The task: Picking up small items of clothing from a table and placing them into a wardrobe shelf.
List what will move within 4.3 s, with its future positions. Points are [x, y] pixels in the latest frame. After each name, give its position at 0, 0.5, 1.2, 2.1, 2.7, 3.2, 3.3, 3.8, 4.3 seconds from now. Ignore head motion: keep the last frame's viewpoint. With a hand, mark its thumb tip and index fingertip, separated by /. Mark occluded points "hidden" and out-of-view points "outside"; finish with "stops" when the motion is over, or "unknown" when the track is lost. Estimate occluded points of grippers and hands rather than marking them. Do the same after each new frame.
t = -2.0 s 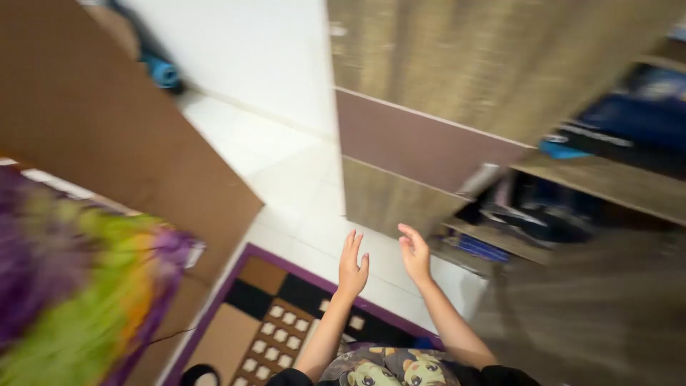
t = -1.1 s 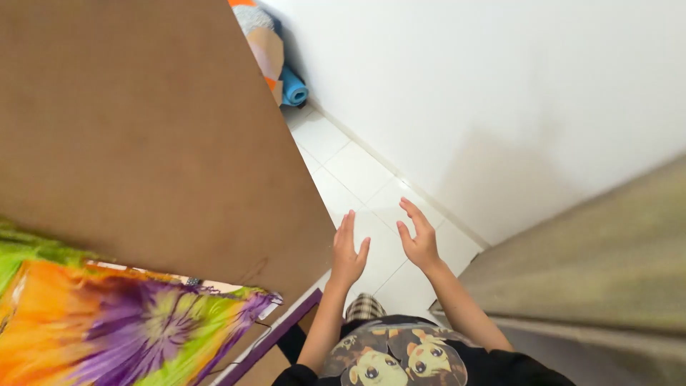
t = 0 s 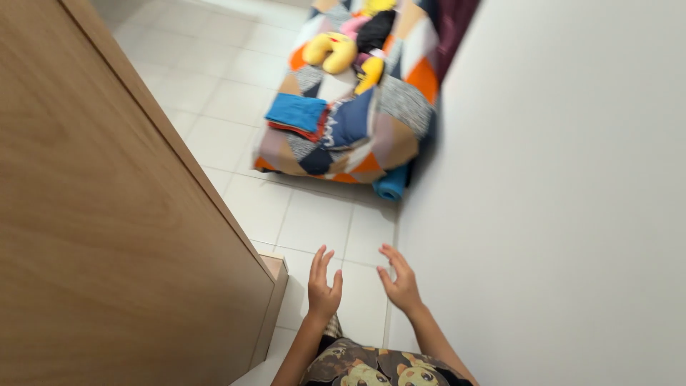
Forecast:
left hand: [338, 271]/[332, 252] [322, 156]/[313, 140] [213, 94]/[200, 88] outside outside outside outside outside outside
right hand: [379, 268]/[381, 249] [337, 153]/[335, 138] [218, 72]/[206, 61] outside outside outside outside outside outside

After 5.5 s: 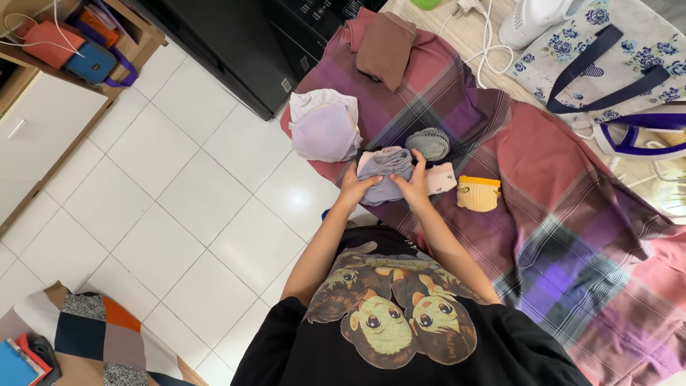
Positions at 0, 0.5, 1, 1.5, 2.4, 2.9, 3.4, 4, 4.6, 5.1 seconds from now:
folded grey-purple underwear stack: [385, 175] [375, 202] [316, 215] [180, 258] outside outside outside outside outside outside
left hand: [380, 178]/[371, 160] [366, 203]/[359, 182] [285, 212]/[292, 203] [140, 273]/[155, 264] outside outside outside outside outside outside
right hand: [391, 174]/[412, 148] [390, 195]/[382, 181] [318, 193]/[313, 194] [156, 243]/[160, 246] outside outside outside outside outside outside

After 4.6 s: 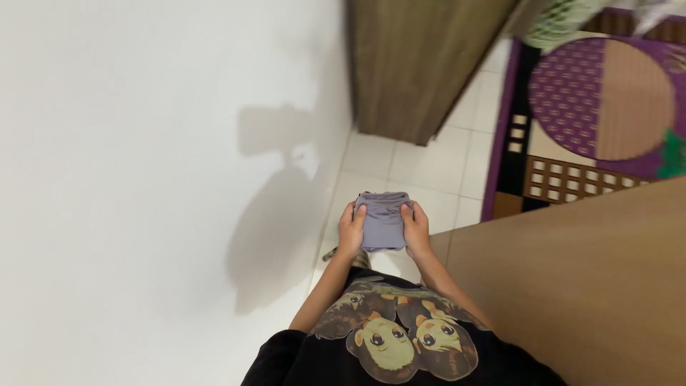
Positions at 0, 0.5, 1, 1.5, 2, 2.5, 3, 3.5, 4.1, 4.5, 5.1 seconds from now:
folded grey-purple underwear stack: [383, 221] [497, 106] [624, 19] outside outside outside outside outside outside outside outside
left hand: [363, 206]/[365, 201] [477, 104]/[477, 106] [586, 32]/[582, 35] outside outside outside outside outside outside outside outside
right hand: [404, 204]/[397, 201] [514, 119]/[509, 118] [626, 45]/[619, 44] outside outside outside outside outside outside outside outside

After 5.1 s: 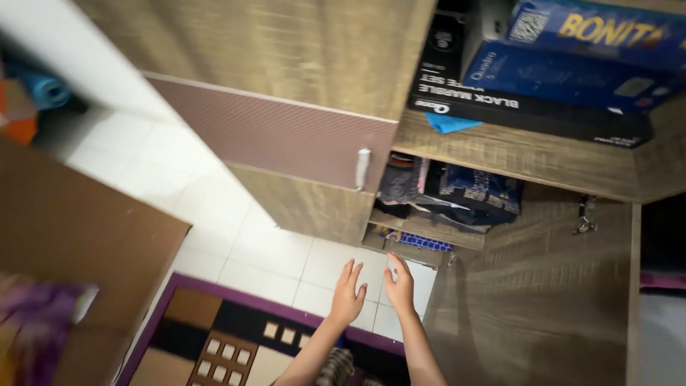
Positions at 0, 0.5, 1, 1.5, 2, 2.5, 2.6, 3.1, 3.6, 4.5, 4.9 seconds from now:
left hand: [365, 287]/[361, 266] outside/[277, 362] outside outside [56, 258]/[29, 249] [58, 184]/[37, 178] [57, 159]/[39, 151] [35, 75]/[14, 68] outside outside outside
right hand: [386, 267]/[390, 253] [313, 375]/[308, 357] outside [75, 373]/[70, 360] [65, 238]/[61, 230] [54, 154]/[49, 147] [45, 130]/[41, 123] [33, 56]/[29, 45] outside outside outside

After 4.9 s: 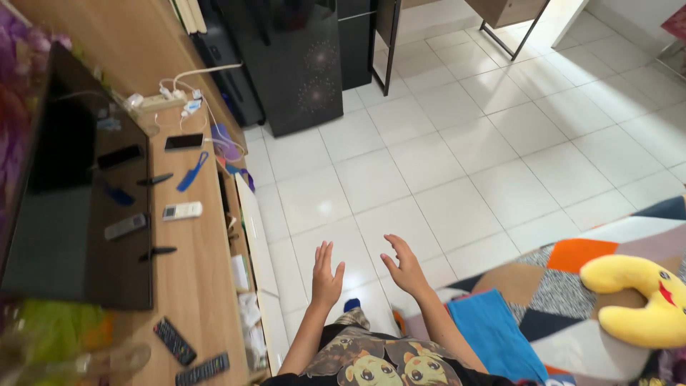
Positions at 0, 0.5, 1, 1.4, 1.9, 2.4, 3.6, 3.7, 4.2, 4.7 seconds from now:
folded lilac and white bras: hidden outside outside outside outside outside outside outside outside [449, 41]
left hand: [342, 262]/[331, 242] [410, 123]/[406, 108] [426, 55]/[420, 45] outside outside outside outside outside outside [472, 10]/[462, 30]
right hand: [382, 255]/[385, 236] [431, 125]/[436, 114] [446, 39]/[449, 31] outside outside outside outside outside outside [460, 13]/[439, 23]

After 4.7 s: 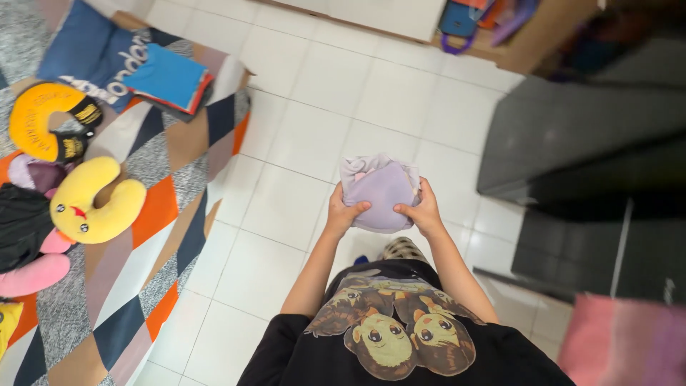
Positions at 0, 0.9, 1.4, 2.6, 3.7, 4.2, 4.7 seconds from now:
folded lilac and white bras: [379, 194] [225, 8] outside outside outside outside outside
left hand: [369, 203]/[359, 180] outside outside outside outside outside outside
right hand: [392, 207]/[407, 177] outside outside outside outside outside outside

